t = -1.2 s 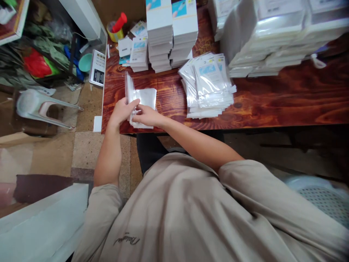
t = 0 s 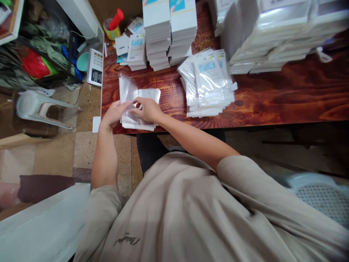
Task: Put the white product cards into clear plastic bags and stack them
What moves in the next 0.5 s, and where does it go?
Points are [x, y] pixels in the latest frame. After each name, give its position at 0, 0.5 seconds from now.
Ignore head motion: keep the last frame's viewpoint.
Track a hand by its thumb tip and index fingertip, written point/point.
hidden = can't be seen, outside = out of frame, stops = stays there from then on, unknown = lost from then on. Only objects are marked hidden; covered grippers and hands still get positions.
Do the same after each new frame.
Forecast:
right hand: [131, 110]/[132, 105] [132, 97]/[138, 101]

